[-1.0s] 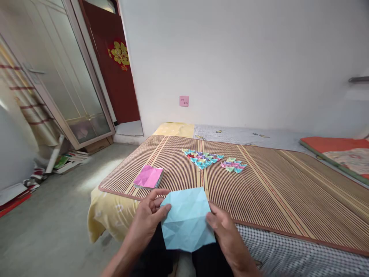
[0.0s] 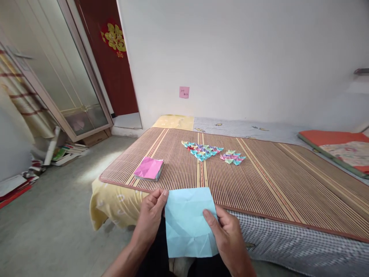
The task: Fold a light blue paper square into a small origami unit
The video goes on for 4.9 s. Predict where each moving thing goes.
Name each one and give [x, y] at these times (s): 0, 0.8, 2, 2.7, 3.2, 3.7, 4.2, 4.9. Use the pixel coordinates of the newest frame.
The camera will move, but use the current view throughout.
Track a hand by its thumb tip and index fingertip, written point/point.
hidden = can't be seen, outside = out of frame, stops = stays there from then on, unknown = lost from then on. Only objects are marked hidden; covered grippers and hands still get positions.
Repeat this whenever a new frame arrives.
light blue paper square: [191, 222] [190, 218] [180, 219] [185, 211] [194, 215] [193, 215] [194, 213] [192, 209]
left hand: [169, 189]/[167, 203] [179, 203]/[179, 216] unknown
right hand: [204, 209]/[197, 209] [206, 208]/[202, 209] [200, 213]/[198, 221] [199, 209]/[201, 214] [208, 210]/[208, 209] [204, 209]/[203, 207] [203, 204]/[203, 210] [209, 207]/[209, 213]

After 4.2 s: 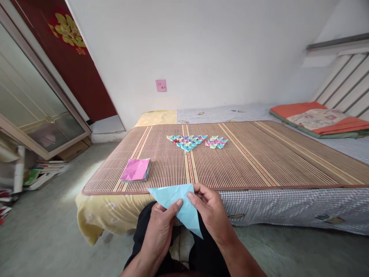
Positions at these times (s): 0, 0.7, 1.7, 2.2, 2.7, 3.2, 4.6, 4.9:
light blue paper square: [179, 204] [176, 200] [172, 200] [172, 201] [171, 201] [171, 204] stops
left hand: [183, 199]/[184, 193] [184, 197]/[181, 196] [180, 197]/[178, 191] [181, 198]/[177, 187] [180, 198]/[175, 187] [180, 201]/[179, 195] [185, 211]/[182, 215] [180, 205]/[181, 202]
right hand: [186, 193]/[188, 199] [192, 194]/[193, 200] [189, 194]/[192, 203] [189, 193]/[192, 203] [187, 193]/[190, 195] [185, 194]/[187, 204] [186, 192]/[190, 204] [185, 194]/[190, 206]

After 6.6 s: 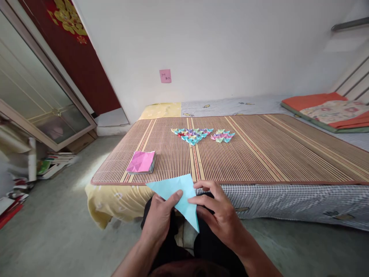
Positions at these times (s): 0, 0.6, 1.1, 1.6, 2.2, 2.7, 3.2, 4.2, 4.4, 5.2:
light blue paper square: [179, 195] [178, 191] [177, 193] [179, 193] [177, 196] [178, 197] [182, 198] [182, 201] [183, 201] [188, 192]
left hand: [184, 190]/[182, 188] [185, 193]/[183, 193] [186, 195]/[185, 197] [187, 194]/[185, 195] [188, 193]/[181, 183] [188, 195]/[179, 181] [190, 196]/[184, 184] [191, 198]/[184, 181] [193, 199]/[186, 182] [199, 202]/[195, 208]
right hand: [195, 204]/[188, 202] [196, 198]/[199, 206] [195, 194]/[197, 202] [195, 194]/[201, 202] [194, 193]/[200, 204] [195, 194]/[202, 205] [197, 194]/[199, 195] [199, 194]/[202, 195] [198, 194]/[201, 197] [205, 184]/[206, 191]

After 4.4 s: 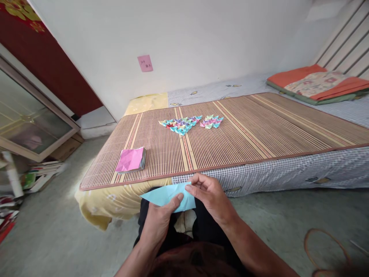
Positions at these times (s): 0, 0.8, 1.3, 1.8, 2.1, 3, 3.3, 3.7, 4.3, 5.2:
light blue paper square: [172, 195] [176, 185] [177, 184] [173, 186] [171, 184] [181, 186] [184, 185] [183, 183] [183, 226] [180, 198]
left hand: [181, 191]/[174, 175] [188, 193]/[185, 199] [186, 189]/[185, 194] [183, 188]/[182, 191] [182, 186]/[177, 194] [180, 190]/[177, 205] [175, 186]/[179, 206] [176, 189]/[182, 198] [189, 197]/[197, 214] [180, 186]/[185, 193]
right hand: [185, 186]/[189, 187] [192, 174]/[194, 181] [191, 174]/[194, 181] [193, 171]/[192, 185] [179, 194]/[182, 202] [194, 179]/[196, 187] [196, 178]/[199, 187] [198, 177]/[199, 184] [197, 197]/[195, 200] [191, 202]/[182, 209]

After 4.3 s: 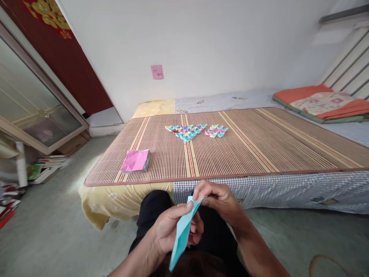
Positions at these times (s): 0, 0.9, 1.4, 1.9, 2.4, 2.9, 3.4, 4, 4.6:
light blue paper square: [184, 229] [183, 201] [184, 196] [185, 199] [189, 204] [188, 205] [189, 208] [190, 204] [193, 197]
left hand: [192, 201]/[198, 219] [184, 190]/[187, 198] [186, 195]/[189, 205] [189, 198]/[190, 209] [193, 202]/[191, 215] [190, 203]/[188, 217] [192, 204]/[192, 215] [196, 207]/[193, 214] [194, 206]/[193, 217]
right hand: [200, 201]/[198, 204] [194, 207]/[184, 212] [190, 198]/[198, 209] [190, 200]/[205, 207] [195, 196]/[204, 207] [193, 197]/[201, 200] [190, 197]/[198, 204] [194, 189]/[203, 203] [195, 187]/[201, 198]

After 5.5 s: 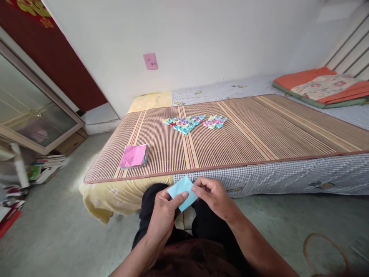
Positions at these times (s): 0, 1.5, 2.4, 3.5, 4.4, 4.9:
light blue paper square: [183, 192] [191, 194] [191, 203] [187, 196] stops
left hand: [190, 193]/[189, 194] [199, 203]/[196, 212] [198, 204]/[193, 208] [192, 198]/[189, 204] [190, 200]/[188, 213] [193, 200]/[185, 215]
right hand: [189, 188]/[194, 196] [190, 184]/[199, 194] [188, 190]/[197, 197] [188, 189]/[195, 197] [195, 197]/[193, 187] [198, 192]/[197, 193]

